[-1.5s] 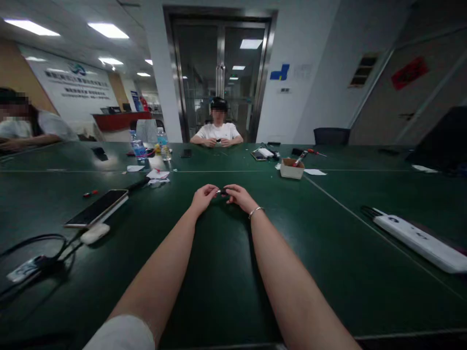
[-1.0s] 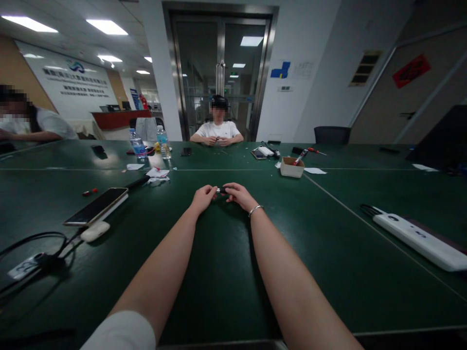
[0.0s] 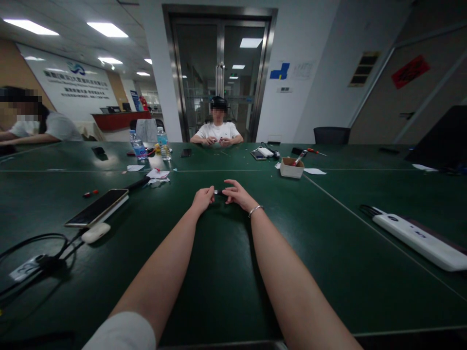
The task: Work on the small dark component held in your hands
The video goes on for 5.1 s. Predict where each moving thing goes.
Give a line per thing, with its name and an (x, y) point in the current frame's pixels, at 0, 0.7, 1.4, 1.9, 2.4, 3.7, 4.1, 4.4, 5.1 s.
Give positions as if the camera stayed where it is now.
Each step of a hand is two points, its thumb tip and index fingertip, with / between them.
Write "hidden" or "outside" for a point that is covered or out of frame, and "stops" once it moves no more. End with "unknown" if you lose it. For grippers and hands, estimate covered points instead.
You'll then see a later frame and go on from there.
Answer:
left hand: (214, 186)/(213, 198) (211, 184)/(211, 197) (214, 186)/(213, 199) (216, 188)/(215, 196) (220, 190)/(217, 186) stops

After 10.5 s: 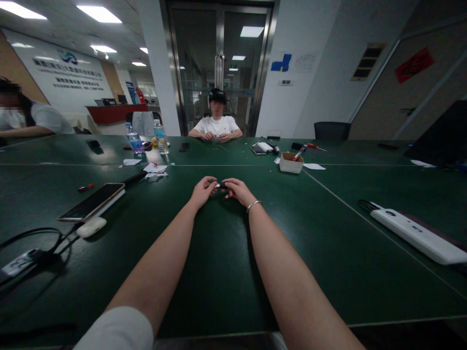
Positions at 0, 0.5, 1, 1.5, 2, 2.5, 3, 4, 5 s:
left hand: (218, 184)/(217, 181) (217, 183)/(215, 191) (210, 179)/(210, 190) (213, 181)/(213, 192) (213, 180)/(212, 194) (212, 180)/(211, 194) (215, 183)/(214, 188) (214, 184)/(214, 182) (214, 185)/(215, 184)

